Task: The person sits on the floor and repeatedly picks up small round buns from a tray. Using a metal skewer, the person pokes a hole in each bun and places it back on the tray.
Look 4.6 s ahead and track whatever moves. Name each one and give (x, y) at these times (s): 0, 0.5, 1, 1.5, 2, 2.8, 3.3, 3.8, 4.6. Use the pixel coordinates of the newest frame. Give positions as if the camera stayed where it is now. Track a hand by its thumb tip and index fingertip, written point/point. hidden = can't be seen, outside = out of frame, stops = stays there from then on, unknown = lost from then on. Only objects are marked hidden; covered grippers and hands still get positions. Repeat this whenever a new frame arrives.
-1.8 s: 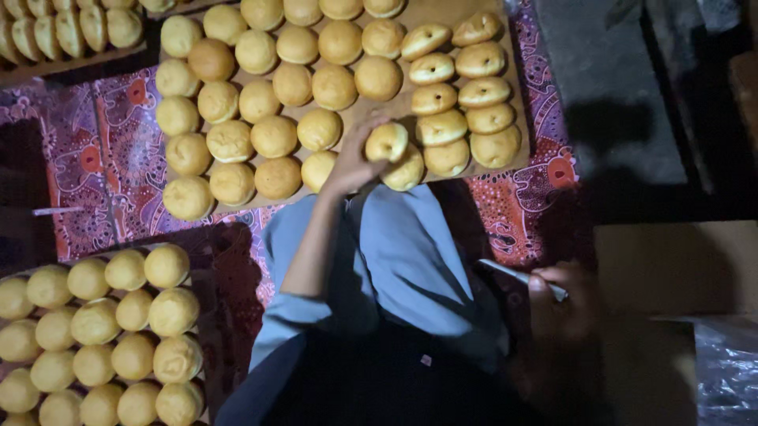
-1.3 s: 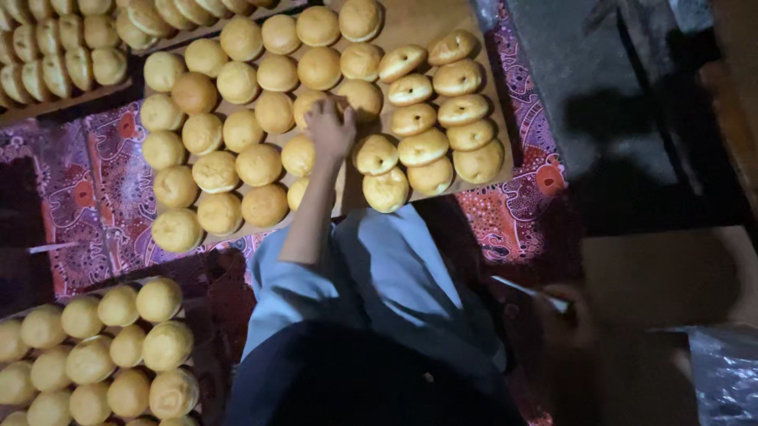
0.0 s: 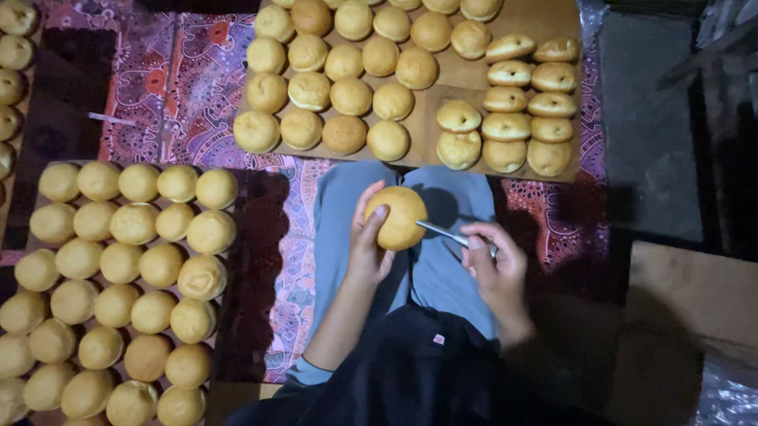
metal skewer: (454, 238) (464, 237) (495, 255) (485, 250) (460, 260) (461, 272) (461, 276) (459, 259) (451, 250)
small round bun: (396, 218) (398, 227) (400, 226) (402, 237) (402, 243) (420, 261) stops
left hand: (383, 209)/(381, 185) (399, 226)/(383, 198) (410, 233)/(387, 196) (394, 228)/(393, 204) (396, 230)/(395, 208) (427, 248)/(428, 229) (429, 246)/(427, 233) (420, 232)/(425, 225) (411, 233)/(417, 223)
right hand: (471, 241)/(465, 233) (501, 230)/(481, 235) (481, 253)/(481, 224) (499, 254)/(498, 247) (476, 256)/(478, 267) (460, 252)/(468, 265) (449, 252)/(462, 264) (443, 236)/(449, 245) (440, 226)/(445, 237)

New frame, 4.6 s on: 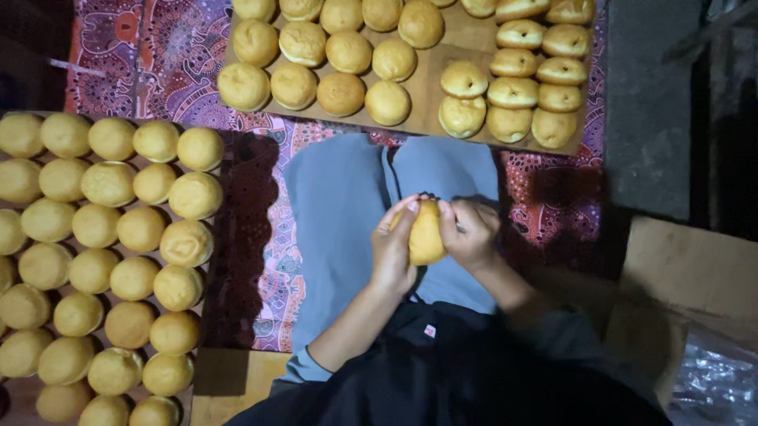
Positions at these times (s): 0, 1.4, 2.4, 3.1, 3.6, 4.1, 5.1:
metal skewer: (457, 225) (560, 221) (453, 196) (465, 198) (472, 184) (511, 162) (551, 268)
small round bun: (424, 231) (474, 71) stops
small round bun: (478, 5) (483, 24) (422, 159) (429, 180) (441, 179) (482, 146) (475, 49)
small round bun: hidden outside outside outside outside outside (491, 5)
left hand: (415, 206)/(421, 196) (472, 38)/(455, 5) (425, 164)/(428, 148) (431, 174)/(434, 164) (434, 161)/(440, 157) (472, 191)/(474, 129) (478, 3)/outside
right hand: (446, 200)/(451, 212) (585, 216)/(572, 227) (454, 183)/(463, 188) (457, 177)/(464, 186) (457, 166)/(461, 177) (509, 142)/(509, 147) (575, 261)/(563, 269)

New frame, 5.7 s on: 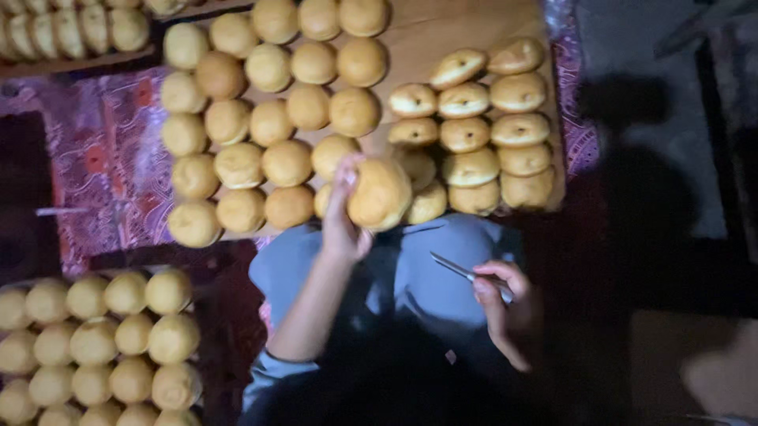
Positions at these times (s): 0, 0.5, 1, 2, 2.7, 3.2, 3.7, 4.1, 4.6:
metal skewer: (469, 276) (421, 356) (426, 352) (448, 271) (552, 327) (499, 288) (403, 284) (369, 318) (383, 338)
small round bun: (379, 193) outside (328, 424) (391, 315) (402, 95) (381, 75) stops
small round bun: (326, 201) (326, 201) (326, 201) (326, 201) (326, 201) (326, 201) (331, 235) (322, 294) (329, 327)
left hand: (347, 177)/(358, 160) (370, 331)/(376, 290) (376, 310)/(380, 285) (412, 258)/(408, 231) (396, 104)/(413, 73) (313, 184)/(299, 189) (339, 229)/(324, 198) (304, 269)/(318, 246) (333, 296)/(339, 273)
right hand: (480, 285)/(481, 272) (402, 328)/(417, 336) (421, 340)/(426, 335) (434, 245)/(440, 253) (574, 310)/(561, 314) (502, 307)/(497, 296) (406, 285)/(406, 273) (382, 322)/(384, 318) (385, 315)/(387, 324)

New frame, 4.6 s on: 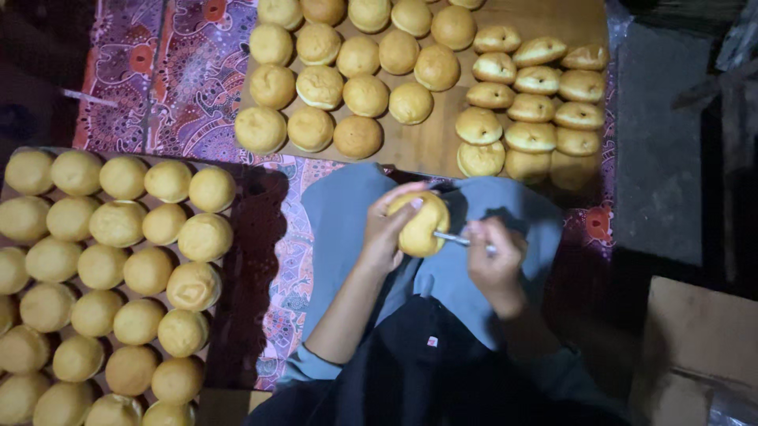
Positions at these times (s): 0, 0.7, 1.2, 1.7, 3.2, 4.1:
metal skewer: (463, 241) (469, 241) (470, 194) (525, 190) (442, 202) (454, 187)
small round bun: (419, 224) (432, 237) (445, 200) (429, 150) (426, 143) (426, 143)
small round bun: (410, 103) (410, 103) (410, 103) (410, 103) (416, 186) (424, 183)
left hand: (420, 204)/(426, 190) (434, 210)/(437, 198) (454, 236)/(451, 172) (429, 169)/(437, 117) (414, 162)/(421, 161) (424, 161)/(432, 157)
right hand: (472, 219)/(468, 231) (455, 216)/(459, 229) (458, 180)/(465, 188) (540, 175)/(539, 183) (449, 187)/(451, 195) (449, 164)/(449, 173)

